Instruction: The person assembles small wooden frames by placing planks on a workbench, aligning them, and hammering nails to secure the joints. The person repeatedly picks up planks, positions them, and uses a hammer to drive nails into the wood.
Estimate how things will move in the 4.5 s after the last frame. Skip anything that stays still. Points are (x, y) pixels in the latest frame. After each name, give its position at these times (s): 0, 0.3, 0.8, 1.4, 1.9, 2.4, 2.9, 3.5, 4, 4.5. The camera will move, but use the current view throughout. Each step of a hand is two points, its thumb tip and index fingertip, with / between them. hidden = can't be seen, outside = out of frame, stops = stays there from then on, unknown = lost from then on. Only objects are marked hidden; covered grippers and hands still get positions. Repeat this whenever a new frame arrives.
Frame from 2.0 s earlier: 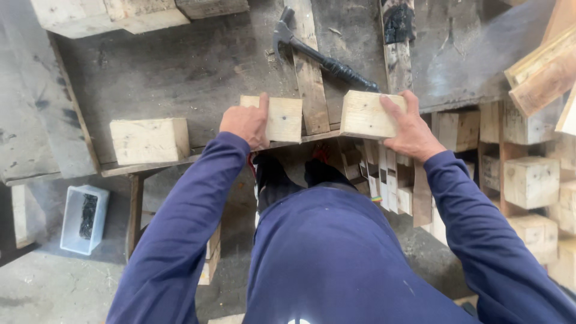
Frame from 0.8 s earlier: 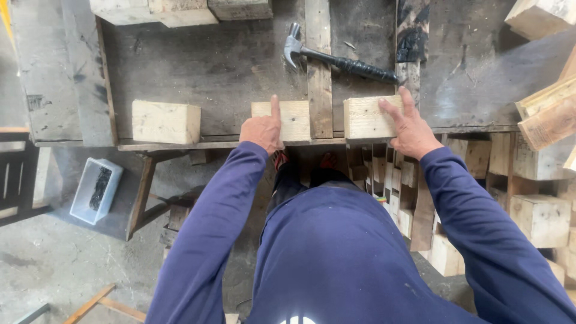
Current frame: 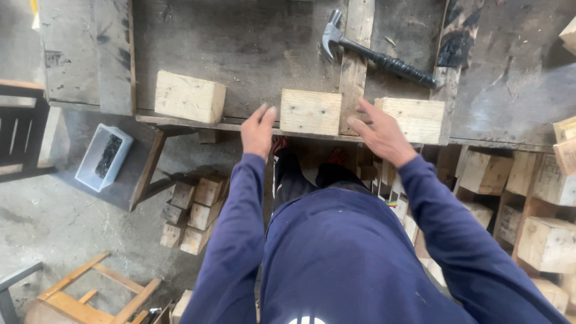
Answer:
pale wooden block with nail holes: (311, 112) (314, 118) (318, 126) (312, 120) (312, 111) stops
pale wooden block with stamp: (410, 121) (410, 121) (410, 121) (410, 121) (404, 127) (407, 162) (404, 125) (408, 122) (399, 125) (399, 120)
left hand: (276, 108)/(268, 101) (288, 134)/(282, 113) (293, 152)/(287, 130) (289, 113)/(282, 110) (330, 126)/(314, 93) (376, 186)/(373, 140) (382, 126)/(366, 126) (384, 91)/(365, 101) (377, 132)/(365, 144) (342, 129)/(341, 134)
right hand: (351, 123)/(361, 97) (338, 143)/(344, 119) (339, 155)/(348, 131) (341, 127)/(350, 111) (398, 134)/(419, 96) (413, 187)/(420, 173) (418, 114)/(424, 98) (418, 93)/(416, 97) (412, 114)/(414, 105) (420, 109)/(421, 94)

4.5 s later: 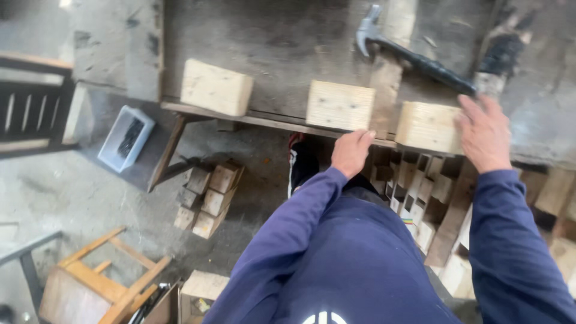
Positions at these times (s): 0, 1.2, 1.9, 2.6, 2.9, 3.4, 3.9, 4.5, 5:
pale wooden block with stamp: (432, 127) (443, 133) stops
long pale wooden plank: outside outside outside outside outside (346, 114) (336, 128) (330, 123) (330, 123)
left hand: (370, 132)/(368, 137) (204, 109)/(207, 108) (330, 110)/(333, 113) (448, 145)/(448, 149) (507, 124)/(508, 115) (307, 125)/(310, 139) (316, 153)/(299, 163) (368, 175)/(356, 172) (454, 174)/(442, 177)
right hand: (456, 116)/(460, 101) (245, 126)/(225, 74) (341, 127)/(341, 104) outside outside (399, 156)/(391, 123) (388, 160)/(398, 123) outside outside

